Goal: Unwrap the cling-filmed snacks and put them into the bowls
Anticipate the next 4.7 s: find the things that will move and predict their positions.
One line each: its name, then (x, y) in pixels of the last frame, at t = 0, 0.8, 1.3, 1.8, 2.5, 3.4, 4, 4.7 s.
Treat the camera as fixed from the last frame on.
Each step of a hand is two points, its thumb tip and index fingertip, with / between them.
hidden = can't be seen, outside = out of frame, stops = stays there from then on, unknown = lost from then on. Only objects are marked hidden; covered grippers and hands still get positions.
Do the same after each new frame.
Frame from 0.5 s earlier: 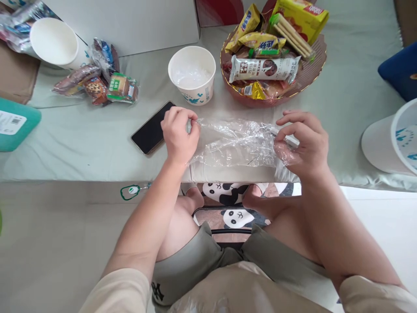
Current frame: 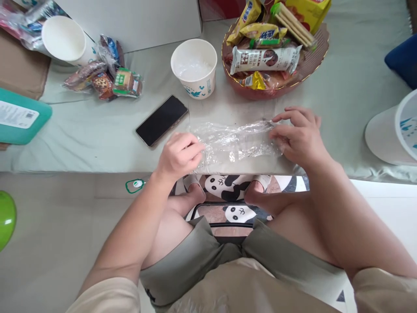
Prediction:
clear cling film sheet: (238, 146) (235, 135) (229, 150) (226, 153) (218, 158) (209, 166) (216, 166) (241, 122)
left hand: (193, 148)/(201, 154) (188, 130)/(182, 110) (179, 146)/(171, 152) (183, 136)/(185, 132) (172, 136)/(173, 143) (178, 147)/(181, 132) (184, 125)/(181, 127) (213, 123)/(218, 126)
right hand: (278, 135)/(270, 139) (280, 121)/(284, 121) (272, 139)/(277, 142) (273, 153)/(274, 159) (271, 147)/(261, 153) (252, 170)/(232, 169) (245, 149)/(247, 135) (238, 135)/(247, 138)

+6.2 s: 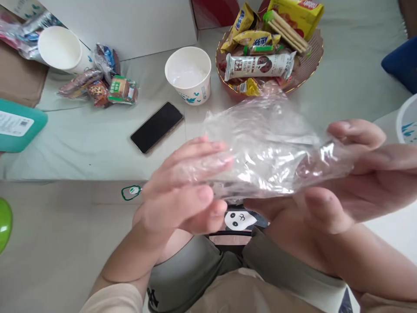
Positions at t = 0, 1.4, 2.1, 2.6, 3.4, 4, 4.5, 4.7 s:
clear cling film sheet: (267, 148) (226, 137) (222, 133) (224, 145) (221, 151) (225, 138) (218, 137) (195, 103)
left hand: (218, 206)/(204, 181) (219, 145)/(215, 140) (215, 138)/(212, 135) (213, 141)/(208, 142) (213, 152)/(218, 137) (225, 152)/(231, 137) (224, 147)/(225, 138) (203, 125)/(189, 113)
right hand: (311, 189)/(361, 148) (248, 134)/(254, 112) (236, 142)/(236, 134) (248, 132)/(252, 138) (228, 163)/(228, 144) (231, 164)/(237, 169) (227, 144)/(233, 131) (230, 129)/(234, 125)

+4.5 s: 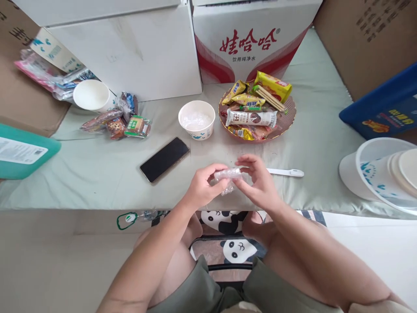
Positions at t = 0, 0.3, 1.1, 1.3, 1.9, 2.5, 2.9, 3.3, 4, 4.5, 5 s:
clear cling film sheet: (227, 177) (213, 157) (207, 114) (213, 105) (306, 63) (356, 35) (356, 35) (356, 35) (356, 35) hidden hidden
white paper bowl with blue print: (197, 120) (197, 120) (201, 118) (208, 110) (303, 67) (359, 39) (359, 39) (359, 39) (359, 39) hidden hidden
red gold-rimmed bowl of snacks: (257, 114) (257, 114) (259, 112) (263, 113) (302, 125) (324, 106) (327, 88) (345, 62) (334, 37) (347, 36) hidden
left hand: (229, 180)/(229, 171) (211, 162)/(200, 152) (198, 121)/(198, 125) (205, 112)/(205, 118) (292, 70)/(288, 79) (265, 105)/(264, 108) (292, 122)/(293, 116) (312, 99)/(314, 95) (313, 63)/(317, 58) (253, 107)/(250, 113) (120, 150)/(133, 155)
right hand: (231, 177)/(235, 166) (233, 165)/(236, 161) (260, 143)/(264, 134) (262, 145)/(269, 144) (305, 163)/(308, 160) (303, 144)/(311, 139) (301, 134)/(311, 125) (298, 134)/(306, 125) (298, 139)/(310, 124) (271, 149)/(277, 137) (171, 156)/(163, 150)

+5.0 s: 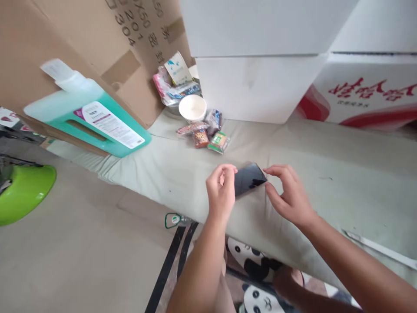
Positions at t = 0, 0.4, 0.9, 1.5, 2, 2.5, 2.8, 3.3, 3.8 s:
white paper bowl with blue print: (193, 110) (193, 110) (193, 110) (193, 106) (287, 127) (302, 131) stops
clear plastic bowl: (177, 104) (177, 104) (177, 104) (177, 104) (177, 104) (177, 104) (177, 104) (185, 110) (207, 132)
stack of white and blue snack packets: (184, 90) (184, 90) (184, 90) (184, 90) (184, 90) (184, 90) (184, 90) (185, 101) (214, 124)
left hand: (228, 165)/(235, 172) (194, 156)/(199, 148) (195, 158)/(201, 151) (200, 157)/(209, 150) (199, 155)/(209, 147) (194, 155)/(205, 146) (189, 155)/(200, 148) (189, 155)/(199, 147) (178, 163)/(186, 168)
right hand: (267, 182)/(263, 175) (198, 123)/(192, 118) (208, 118)/(200, 117) (203, 114)/(201, 119) (290, 138)/(286, 138) (226, 126)/(220, 125) (188, 110)/(181, 104) (187, 120)/(187, 123) (227, 148)/(224, 154)

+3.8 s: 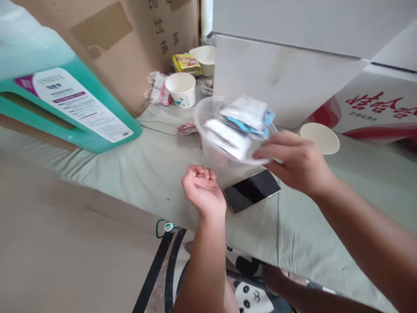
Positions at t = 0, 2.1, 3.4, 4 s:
clear plastic bowl: (233, 135) (394, 207) stops
stack of white and blue snack packets: (240, 124) (338, 182) (266, 163) (283, 172)
cling-filmed green snack bundle: (223, 153) (365, 203) stops
right hand: (257, 156)/(251, 163) (370, 221)/(348, 204) (284, 206)/(279, 185) (358, 207)/(340, 196)

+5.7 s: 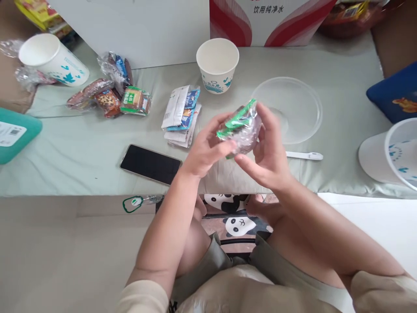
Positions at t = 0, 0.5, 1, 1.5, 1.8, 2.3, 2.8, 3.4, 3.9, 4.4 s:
white paper bowl with blue print: (218, 64) (218, 64) (218, 64) (213, 65) (231, 93) stops
cling-filmed green snack bundle: (240, 129) (210, 110) (214, 108) (205, 106) (204, 108) (237, 135) (235, 141) (218, 128) (249, 146) (246, 151)
white craft knife: (302, 156) (302, 156) (302, 156) (302, 156) (298, 154) (293, 153) (279, 154) (257, 167) (278, 139) (278, 139)
left hand: (241, 135)/(233, 117) (204, 106)/(205, 112) (210, 105)/(206, 112) (198, 103)/(200, 111) (199, 103)/(201, 111) (240, 132)/(234, 131) (233, 136)/(232, 120) (198, 117)/(209, 111) (245, 136)/(250, 130) (246, 136)/(250, 142)
right hand: (223, 157)/(231, 113) (309, 150)/(304, 151) (295, 122)/(288, 113) (225, 82)/(222, 93) (262, 113)/(242, 107) (294, 156)/(290, 141) (268, 160)/(262, 161) (253, 169)/(253, 173) (283, 142)/(280, 135) (264, 154)/(262, 157)

